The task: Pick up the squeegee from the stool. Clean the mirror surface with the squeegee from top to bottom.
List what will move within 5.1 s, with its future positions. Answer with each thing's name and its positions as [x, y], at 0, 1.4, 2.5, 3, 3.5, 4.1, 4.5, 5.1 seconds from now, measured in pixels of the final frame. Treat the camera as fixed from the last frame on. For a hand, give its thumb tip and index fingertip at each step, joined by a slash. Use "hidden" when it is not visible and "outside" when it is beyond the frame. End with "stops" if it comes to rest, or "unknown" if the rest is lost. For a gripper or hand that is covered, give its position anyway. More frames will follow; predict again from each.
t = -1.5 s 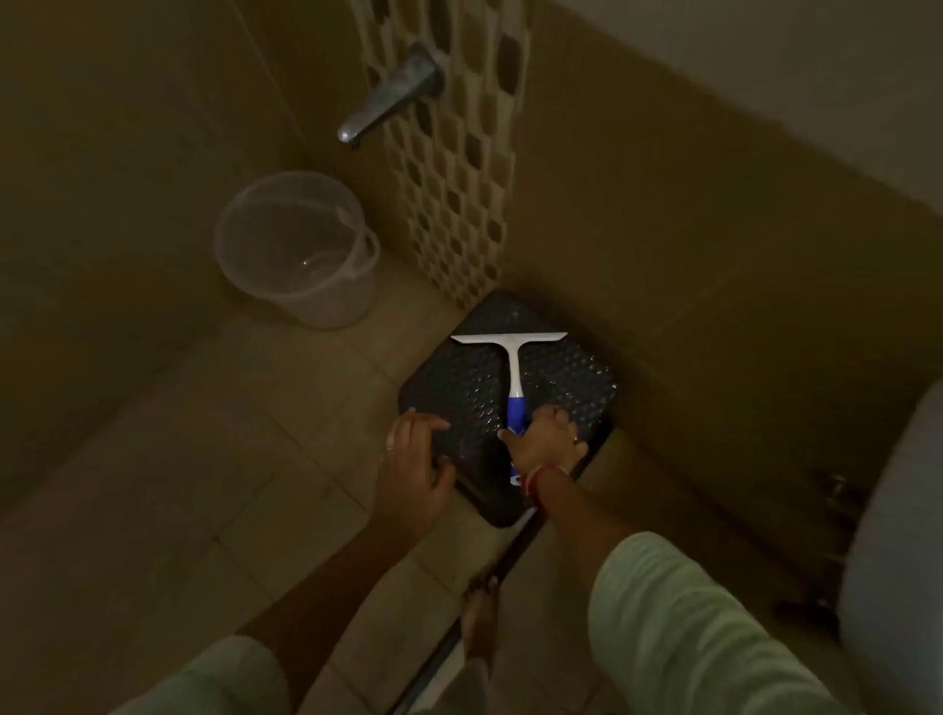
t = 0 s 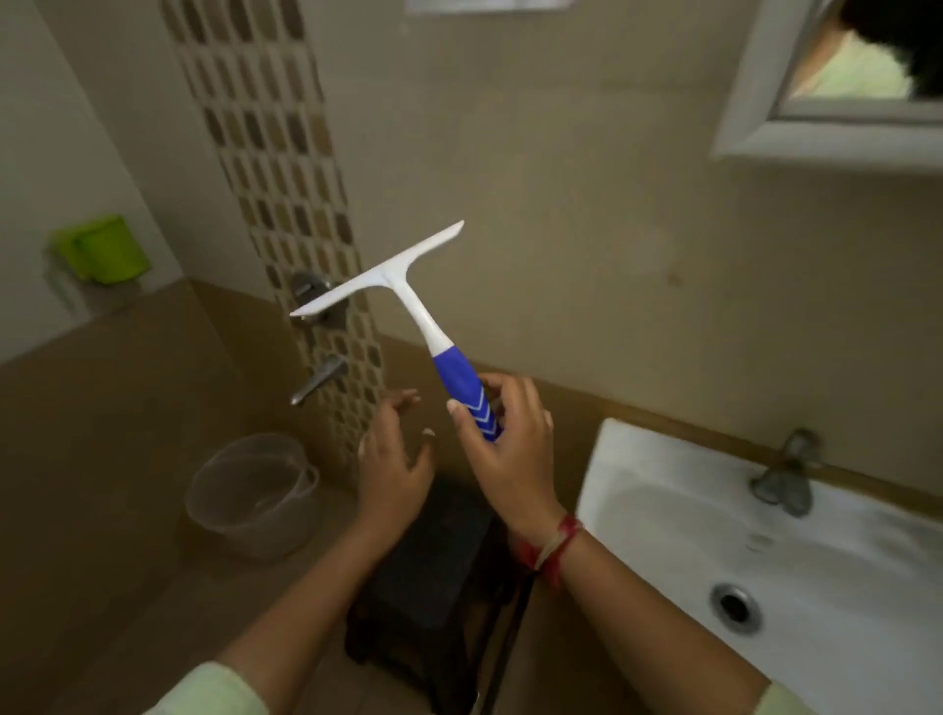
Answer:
white squeegee with blue handle: [436, 339] hidden hidden hidden outside outside outside outside
left hand: [431, 434]/[415, 398] outside outside outside outside outside outside outside

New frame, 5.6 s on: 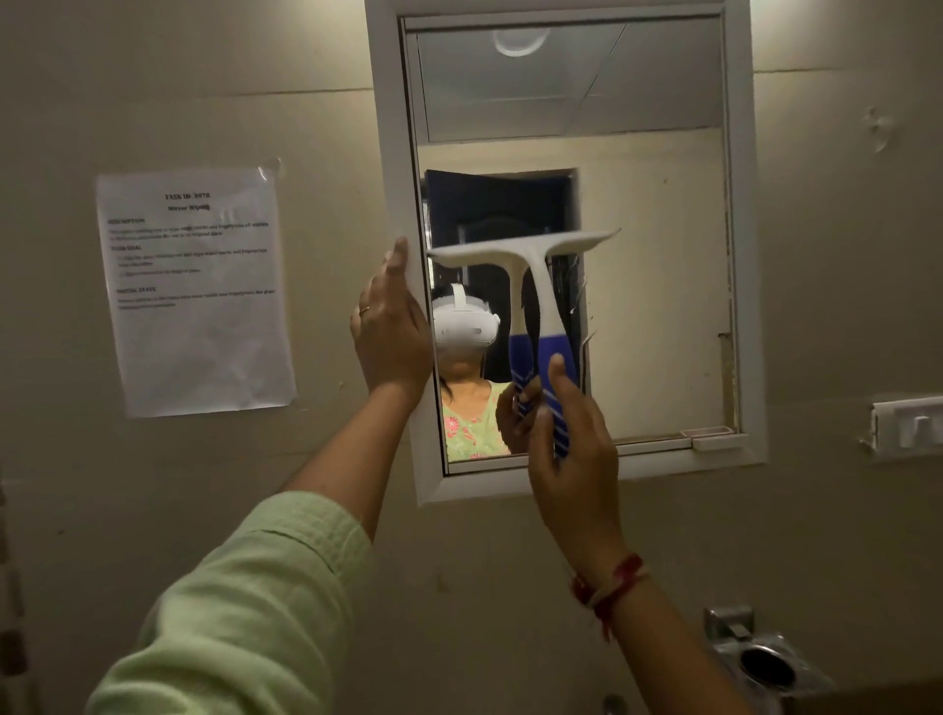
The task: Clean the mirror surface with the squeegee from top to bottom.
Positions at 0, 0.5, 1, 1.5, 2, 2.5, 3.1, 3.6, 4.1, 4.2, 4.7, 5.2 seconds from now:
white squeegee with blue handle: [551, 327] [552, 359] [549, 379] [552, 398] [548, 414] [550, 438] [553, 436] [556, 468] [556, 481] [557, 462] [558, 495] [559, 494]
left hand: [402, 291]/[396, 241] [404, 290]/[398, 248] [404, 298]/[398, 250] [408, 309]/[399, 261] [409, 330]/[404, 289] [409, 329]/[404, 290] [408, 336]/[405, 293] [403, 332]/[403, 293] [397, 331]/[400, 300] stops
right hand: [538, 413]/[559, 356] [536, 442]/[556, 388] [527, 463]/[549, 412] [532, 484]/[554, 430] [525, 501]/[544, 448] [522, 527]/[544, 473] [534, 523]/[556, 470] [531, 552]/[563, 504] [533, 564]/[559, 517] [545, 549]/[566, 497] [543, 585]/[568, 534] [543, 581]/[571, 531]

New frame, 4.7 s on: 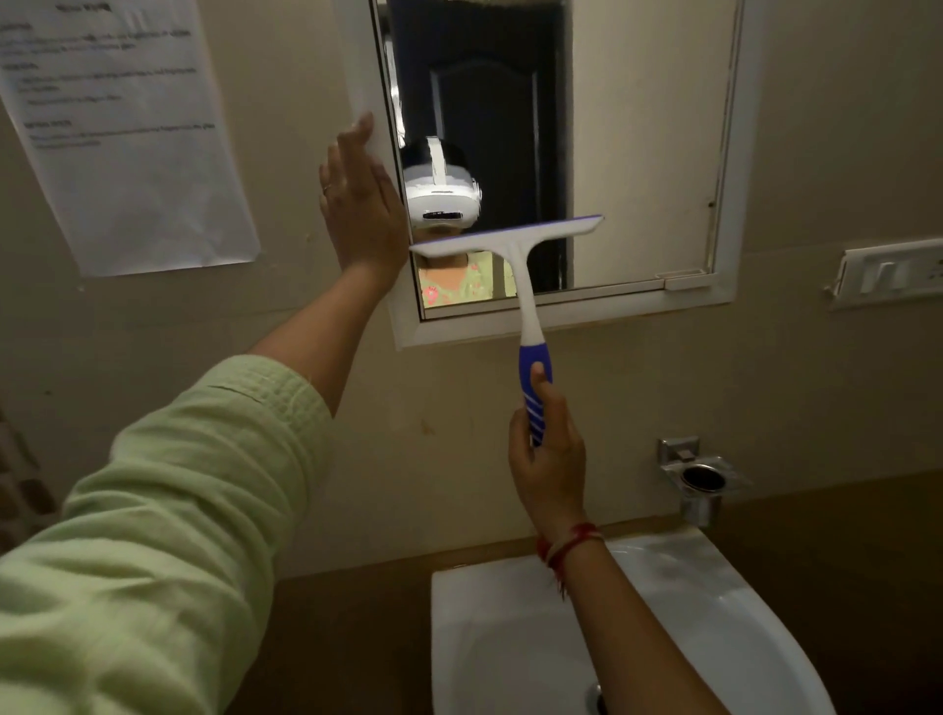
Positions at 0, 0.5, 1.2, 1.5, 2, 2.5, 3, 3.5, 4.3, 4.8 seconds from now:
white squeegee with blue handle: [530, 330] [531, 328] [534, 378] [536, 390] [600, 268] outside outside outside [634, 10] [643, 80]
right hand: [515, 409]/[538, 363] [514, 406]/[541, 360] [517, 456]/[538, 409] [522, 466]/[542, 423] [568, 350]/[605, 304] [631, 5]/outside outside outside [615, 108]/[635, 65] [623, 167]/[640, 124]

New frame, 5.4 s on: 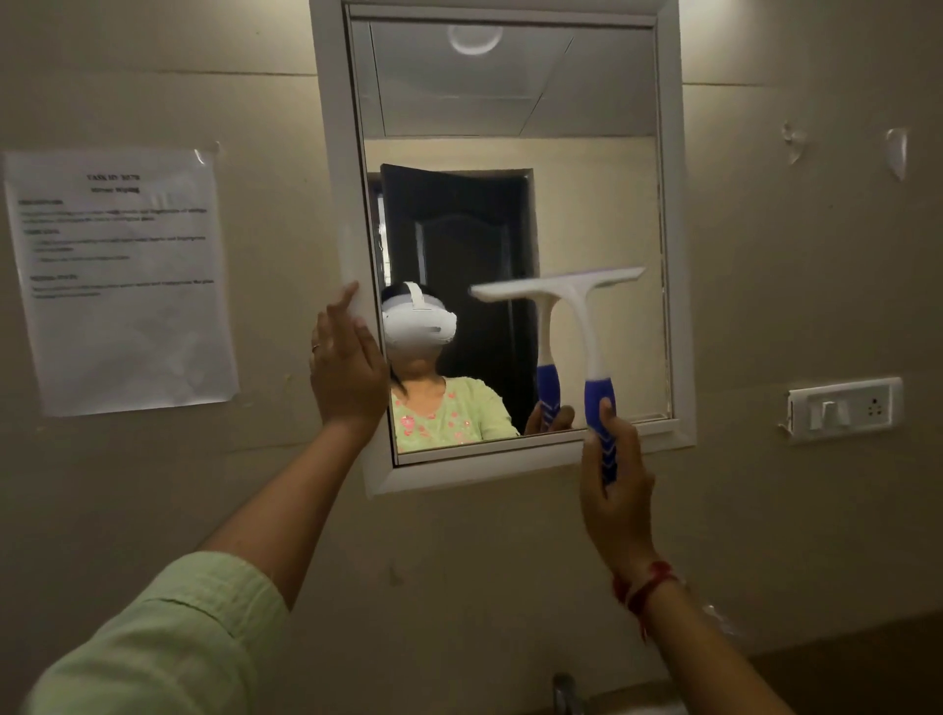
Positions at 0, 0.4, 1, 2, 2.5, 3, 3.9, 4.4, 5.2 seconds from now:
white squeegee with blue handle: [595, 369] [600, 347] [603, 404] [610, 437] [614, 430] [617, 438] [613, 487] [613, 507] [606, 399]
right hand: [587, 439]/[594, 406] [591, 414]/[602, 380] [589, 474]/[599, 443] [601, 511]/[604, 476] [606, 504]/[612, 471] [608, 513]/[614, 479] [606, 566]/[612, 522] [610, 586]/[614, 546] [602, 475]/[632, 427]

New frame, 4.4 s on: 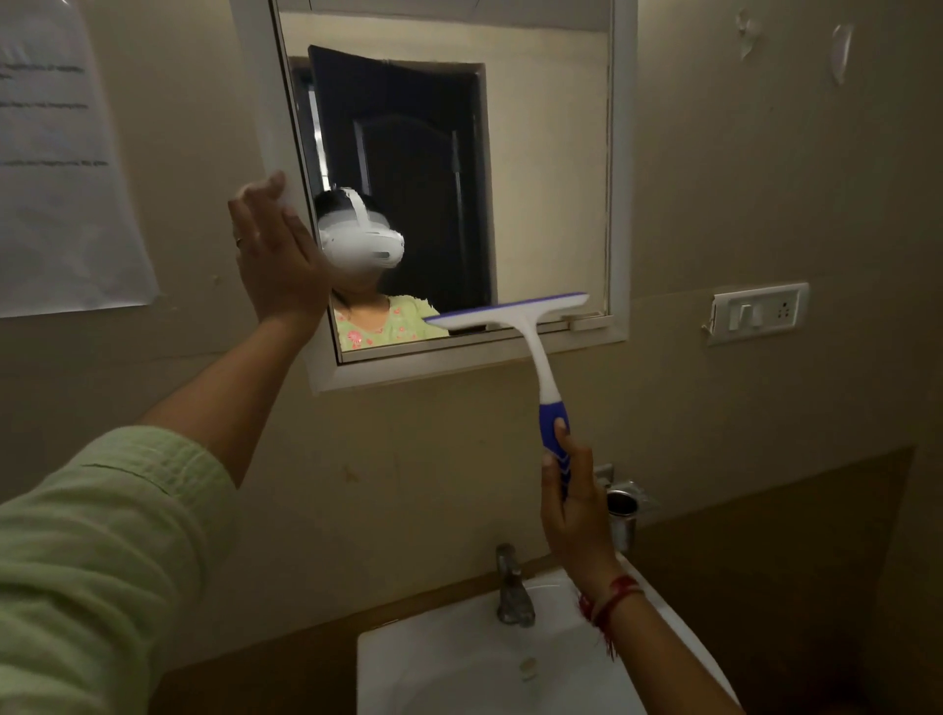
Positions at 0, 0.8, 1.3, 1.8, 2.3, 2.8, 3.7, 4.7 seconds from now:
white squeegee with blue handle: [548, 391] [544, 285] [570, 10] outside outside [576, 15] [578, 92] [573, 139]
right hand: [543, 458]/[548, 423] [538, 358]/[566, 311] [564, 102]/[596, 51] [568, 1]/outside [560, 66]/[591, 12] [563, 102]/[592, 50] [565, 172]/[591, 123] [553, 219]/[580, 167]

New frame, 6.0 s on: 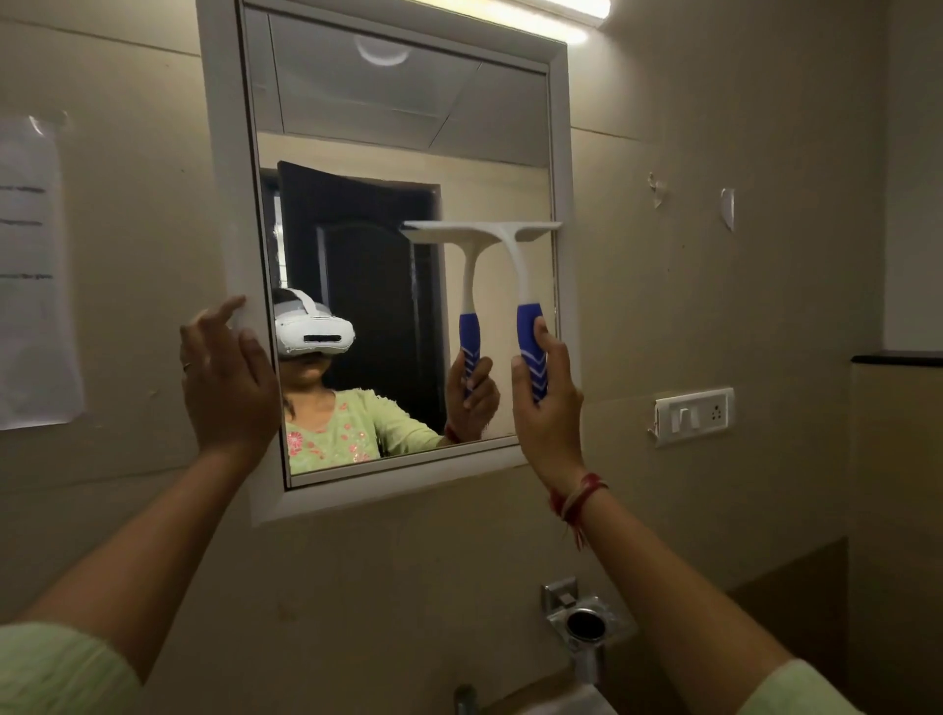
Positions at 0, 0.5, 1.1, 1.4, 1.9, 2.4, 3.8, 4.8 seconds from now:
white squeegee with blue handle: [528, 296] [525, 299] [526, 311] [530, 371] [532, 381] [530, 400] [534, 378] [535, 402]
right hand: [512, 359]/[537, 320] [512, 362]/[533, 325] [513, 374]/[536, 336] [517, 439]/[537, 398] [519, 450]/[538, 407] [517, 472]/[538, 429] [527, 455]/[544, 407] [520, 475]/[540, 430]

